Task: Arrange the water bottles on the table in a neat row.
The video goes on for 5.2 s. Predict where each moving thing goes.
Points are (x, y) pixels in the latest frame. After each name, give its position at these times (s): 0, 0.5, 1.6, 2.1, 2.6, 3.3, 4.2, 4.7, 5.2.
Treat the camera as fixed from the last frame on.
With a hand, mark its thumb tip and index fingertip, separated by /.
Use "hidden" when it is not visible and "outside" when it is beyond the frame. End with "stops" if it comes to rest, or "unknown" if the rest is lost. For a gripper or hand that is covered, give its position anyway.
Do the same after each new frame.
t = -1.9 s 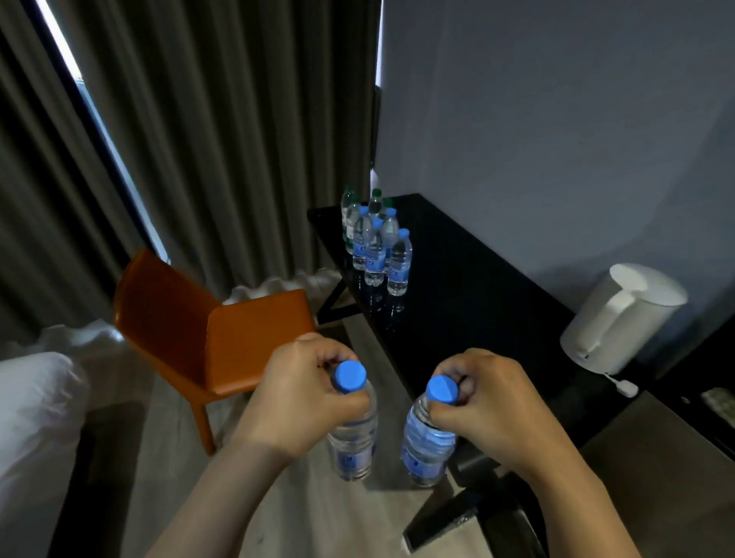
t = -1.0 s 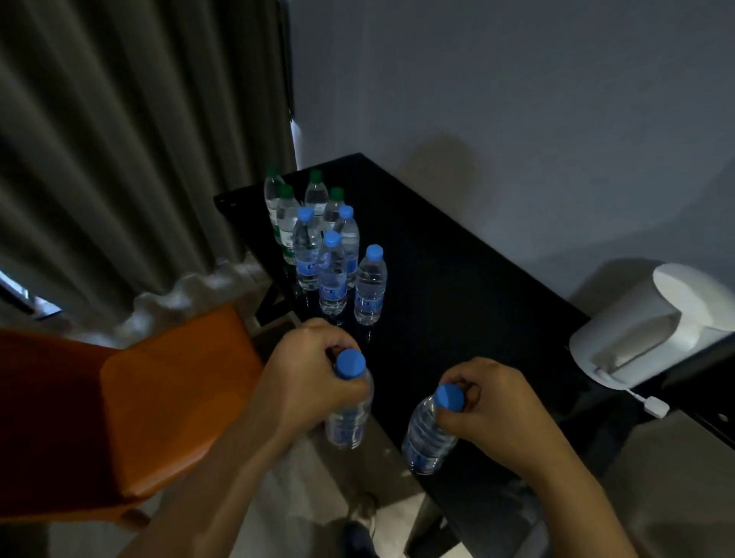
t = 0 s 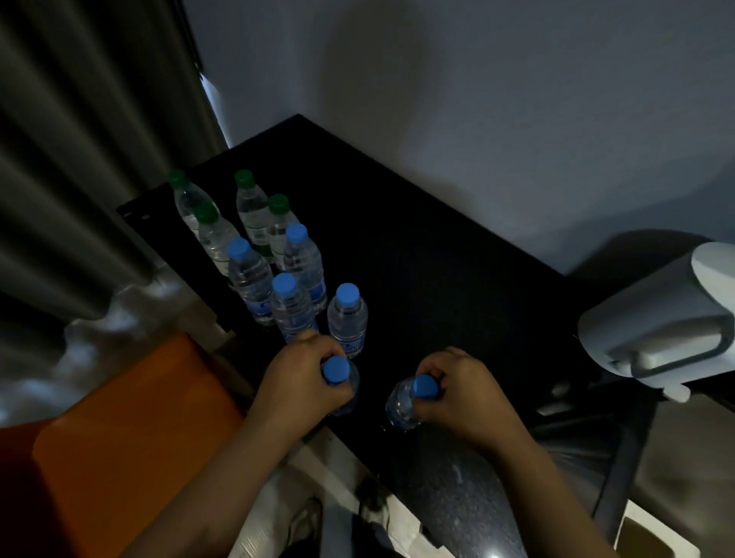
blue-capped water bottle: (409, 403) (403, 390) (420, 391) (420, 391) hidden hidden hidden hidden hidden
left hand: (343, 383)/(341, 361) (345, 377)/(341, 356) (419, 436)/(419, 416) outside unknown
right hand: (412, 405)/(415, 383) (407, 391)/(411, 374) (473, 529)/(486, 489) outside unknown

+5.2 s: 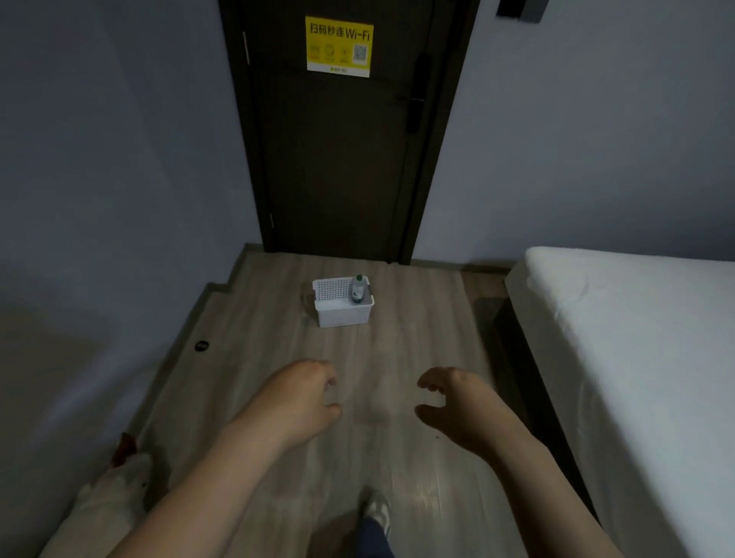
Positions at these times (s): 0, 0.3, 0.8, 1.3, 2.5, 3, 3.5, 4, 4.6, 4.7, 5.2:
green-capped water bottle: (357, 290) (357, 290) (357, 290) (357, 290) (357, 290) (357, 290) (357, 290) (357, 286) (352, 238) (352, 225) (350, 164)
left hand: (343, 400)/(338, 380) (371, 293)/(366, 282) (356, 219)/(355, 214) (335, 176)/(333, 173) (331, 224)/(325, 224) (327, 269)/(320, 266) (327, 283)/(323, 281) (326, 279)/(322, 279) (327, 233)/(323, 233) (325, 221)/(321, 222) (326, 170)/(322, 171)
right hand: (414, 406)/(414, 379) (427, 296)/(425, 281) (399, 229)/(397, 221) (368, 189)/(368, 185) (367, 222)/(368, 222) (359, 263)/(361, 262) (356, 278)/(358, 274) (355, 272)/(357, 270) (351, 223)/(353, 218) (351, 210)/(352, 204) (350, 138)/(351, 134)

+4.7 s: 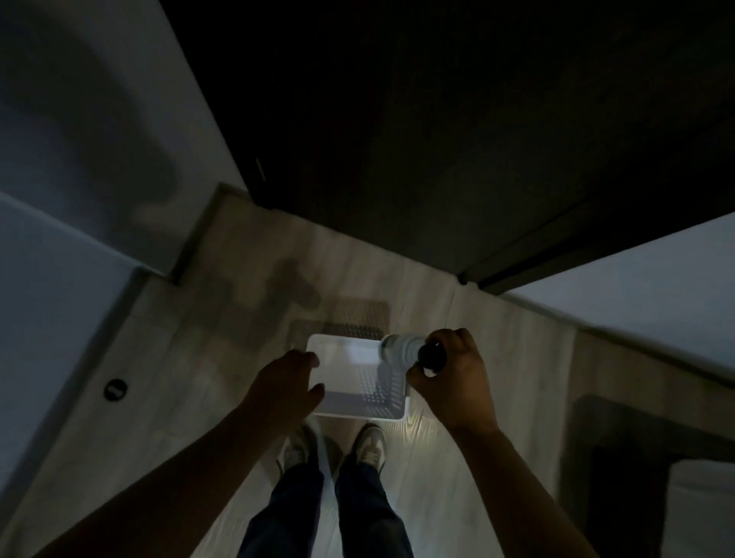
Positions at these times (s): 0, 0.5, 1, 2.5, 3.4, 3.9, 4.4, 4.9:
green-capped water bottle: (407, 352) (470, 351) (476, 355) hidden hidden hidden hidden hidden
left hand: (327, 380)/(320, 354) (331, 430)/(318, 384) outside/(181, 487) unknown
right hand: (412, 371)/(423, 345) (556, 379)/(581, 310) unknown

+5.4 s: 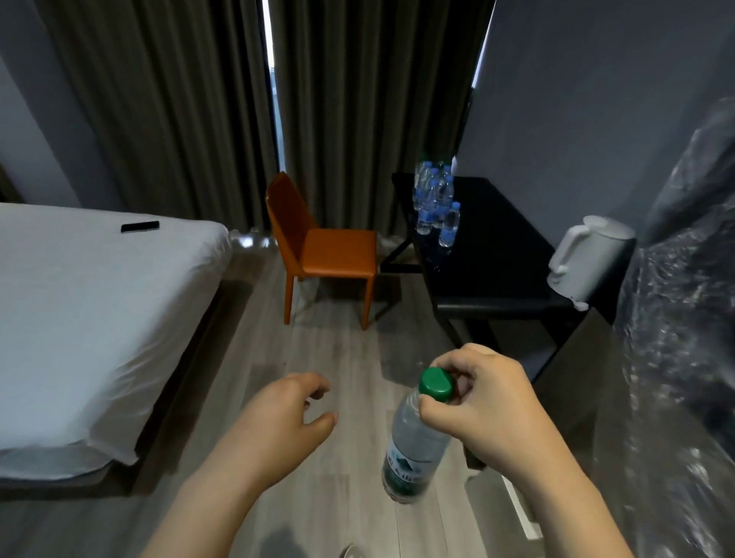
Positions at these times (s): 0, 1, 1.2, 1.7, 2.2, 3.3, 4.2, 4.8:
green-capped water bottle: (417, 441) (388, 232) (390, 222) (422, 215) (439, 220) stops
left hand: (340, 407)/(337, 376) (349, 213)/(351, 208) (355, 206)/(357, 202) (389, 187)/(392, 185) (405, 192)/(408, 191) (410, 190)/(415, 190) (410, 175)/(416, 176) (419, 159)/(423, 158)
right hand: (421, 403)/(424, 385) (389, 207)/(391, 199) (390, 198)/(393, 190) (422, 191)/(425, 187) (440, 197)/(444, 192) (444, 203)/(448, 197) (440, 180)/(447, 176) (447, 161)/(450, 158)

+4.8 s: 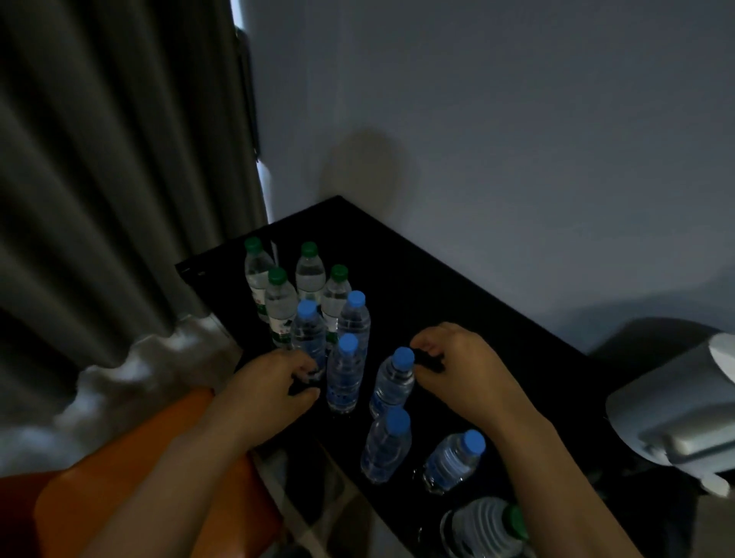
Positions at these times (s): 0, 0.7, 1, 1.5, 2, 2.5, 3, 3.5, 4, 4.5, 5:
green-capped water bottle: (260, 276) (260, 276) (260, 276) (260, 276) (265, 278) (267, 279) (281, 259) (292, 228) (305, 202) (324, 194) (347, 193)
green-capped water bottle: (310, 276) (310, 276) (310, 276) (310, 276) (305, 271) (304, 273) (318, 256) (330, 229) (333, 202) (341, 196) (358, 193)
left hand: (320, 382)/(320, 356) (294, 320)/(293, 307) (287, 280)/(288, 263) (282, 235)/(288, 226) (267, 250)/(276, 236) (260, 256)/(266, 247) (275, 238)/(282, 229) (290, 199)/(298, 194) (304, 171)/(310, 169) (328, 163)/(326, 163) (352, 161)/(348, 160)
right hand: (414, 363)/(407, 339) (377, 293)/(371, 275) (352, 266)/(350, 251) (316, 242)/(317, 235) (304, 252)/(309, 243) (302, 257)/(310, 249) (315, 240)/(321, 231) (329, 206)/(340, 205) (335, 182)/(340, 180) (342, 173)/(350, 172) (361, 172)/(365, 166)

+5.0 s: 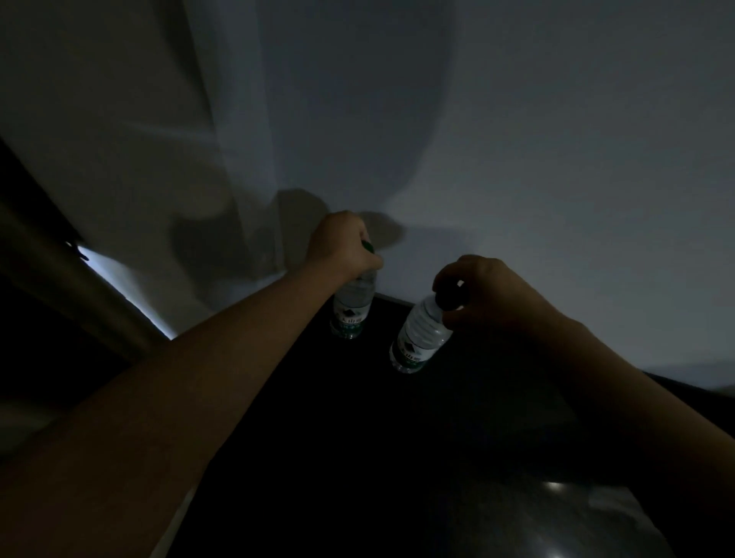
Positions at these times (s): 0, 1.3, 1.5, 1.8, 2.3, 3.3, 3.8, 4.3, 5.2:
green-capped water bottle: (354, 299) (363, 279) (364, 279) (360, 276) (351, 259) stops
green-capped water bottle: (423, 331) (401, 284) stops
green-capped water bottle: outside outside outside outside outside outside outside outside (459, 446)
green-capped water bottle: outside outside outside outside outside outside outside outside (562, 481)
left hand: (375, 264)/(362, 259) (379, 245)/(373, 241) (379, 246)/(373, 242) (377, 244)/(365, 231) (396, 309)/(387, 284) outside outside outside (547, 460)/(535, 448)
right hand: (446, 313)/(435, 287) (422, 260)/(411, 242) (421, 261)/(408, 241) (422, 267)/(417, 229) (493, 377)/(484, 354) outside outside outside (629, 495)/(622, 462)

